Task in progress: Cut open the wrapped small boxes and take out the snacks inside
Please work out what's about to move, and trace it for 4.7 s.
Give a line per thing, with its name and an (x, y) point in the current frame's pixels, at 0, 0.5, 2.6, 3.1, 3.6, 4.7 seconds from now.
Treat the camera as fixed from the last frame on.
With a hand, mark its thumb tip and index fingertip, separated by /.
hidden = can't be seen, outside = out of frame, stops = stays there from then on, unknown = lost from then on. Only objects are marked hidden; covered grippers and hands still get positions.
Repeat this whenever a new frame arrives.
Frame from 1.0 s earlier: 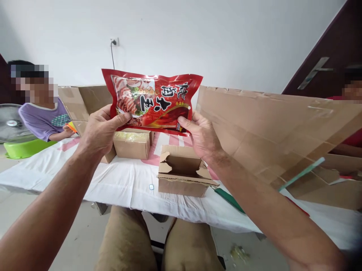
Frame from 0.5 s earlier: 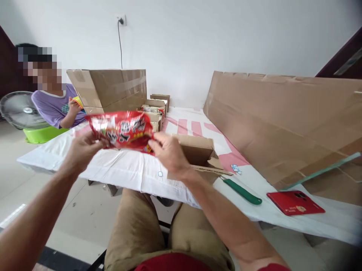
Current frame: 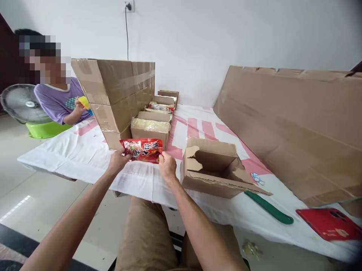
small open cardboard box with torn flaps: (214, 169) (214, 169) (194, 173) (208, 170) (213, 170) hidden
left hand: (130, 154)/(129, 155) (132, 157)/(129, 147) (168, 190)/(162, 193) (178, 184)/(171, 180) (184, 185)/(179, 172) (159, 166)/(148, 150)
right hand: (161, 155)/(156, 157) (165, 181)/(156, 179) (257, 181)/(253, 183) (274, 182)/(264, 178) (228, 194)/(223, 180) unknown

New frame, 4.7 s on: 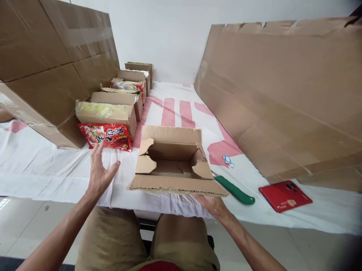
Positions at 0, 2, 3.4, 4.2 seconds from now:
small open cardboard box with torn flaps: hidden (94, 151) (95, 144) (98, 140)

